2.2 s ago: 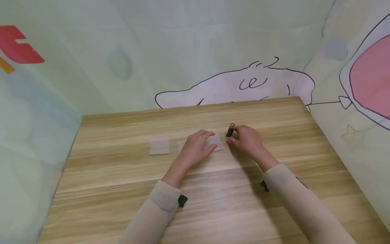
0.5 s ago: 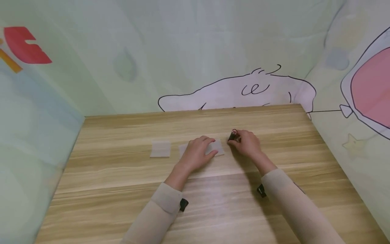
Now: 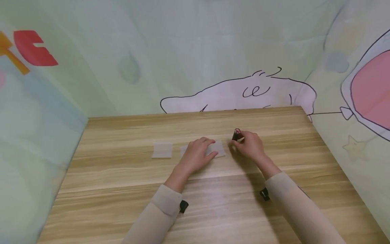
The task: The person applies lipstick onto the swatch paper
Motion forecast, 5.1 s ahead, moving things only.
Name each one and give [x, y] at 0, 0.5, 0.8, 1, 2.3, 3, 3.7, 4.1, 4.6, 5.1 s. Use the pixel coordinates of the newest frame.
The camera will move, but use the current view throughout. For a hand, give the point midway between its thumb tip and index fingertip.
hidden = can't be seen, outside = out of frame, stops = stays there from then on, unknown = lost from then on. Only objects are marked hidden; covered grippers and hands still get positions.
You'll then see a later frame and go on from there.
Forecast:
black lipstick tube: [235, 138] [236, 137] [238, 136] [238, 137] [229, 138] [223, 140] [215, 144] [210, 148] [206, 151] [204, 156]
lipstick cap with pink top: [237, 132] [238, 132] [240, 131] [240, 131] [229, 133] [223, 136] [213, 139] [206, 144] [198, 149] [193, 154]
left hand: [209, 146] [206, 146] [204, 145] [203, 145] [198, 144] [194, 144] [190, 146] [190, 146] [191, 148] [190, 155]
right hand: [226, 139] [227, 138] [228, 137] [229, 138] [219, 139] [213, 141] [206, 145] [201, 149] [197, 152] [195, 156]

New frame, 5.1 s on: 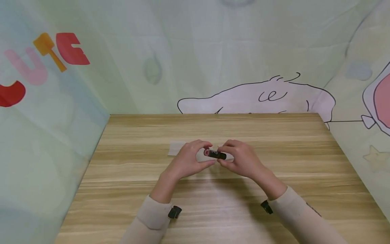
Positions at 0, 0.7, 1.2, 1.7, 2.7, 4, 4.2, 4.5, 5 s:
black lipstick tube: [219, 155] [217, 157] [215, 159] [215, 158] [223, 148] [220, 144] [220, 144] [220, 142] [218, 144]
lipstick cap with pink top: [209, 153] [206, 156] [204, 158] [204, 158] [180, 150] [167, 150] [165, 151] [161, 151] [156, 152]
left hand: [206, 154] [205, 157] [203, 160] [203, 160] [178, 152] [165, 152] [163, 152] [158, 152] [153, 153]
right hand: [210, 156] [207, 158] [205, 160] [203, 160] [216, 150] [213, 147] [212, 146] [212, 144] [209, 147]

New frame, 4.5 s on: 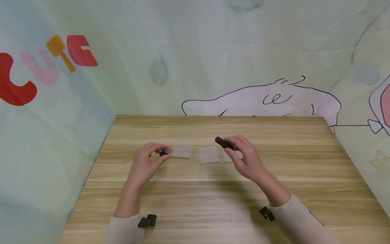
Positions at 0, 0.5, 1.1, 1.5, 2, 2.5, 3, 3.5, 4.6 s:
lipstick cap with pink top: [165, 151] [160, 153] [155, 152] [151, 151] [143, 154] [136, 159] [135, 166] [136, 166] hidden
left hand: [163, 152] [158, 153] [153, 153] [149, 152] [141, 154] [134, 159] [132, 165] [132, 164] [151, 147]

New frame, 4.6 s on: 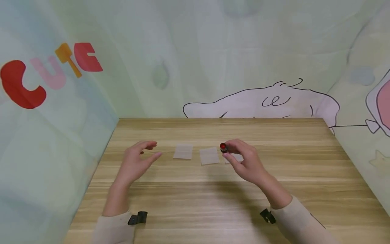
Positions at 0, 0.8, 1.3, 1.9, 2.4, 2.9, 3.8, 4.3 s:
black lipstick tube: [224, 148] [222, 148] [219, 149] [216, 151] [212, 152] [209, 154] [209, 158] [208, 158]
left hand: [153, 148] [173, 148] [184, 151] [193, 150] [197, 151] [200, 155] [200, 158] [198, 160]
right hand: [215, 150] [214, 151] [211, 152] [207, 153] [204, 155] [201, 156] [201, 159] [201, 160]

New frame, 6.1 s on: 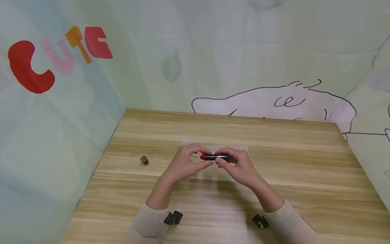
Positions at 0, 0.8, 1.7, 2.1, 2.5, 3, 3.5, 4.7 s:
black lipstick tube: [215, 157] [220, 154] [221, 154] [221, 153] [218, 151] [208, 142] [201, 140] [196, 139]
left hand: [206, 159] [183, 144] [179, 146] [178, 148] stops
right hand: [208, 157] [212, 155] [214, 154] [213, 153] [211, 151] [200, 143] [193, 140] [187, 140]

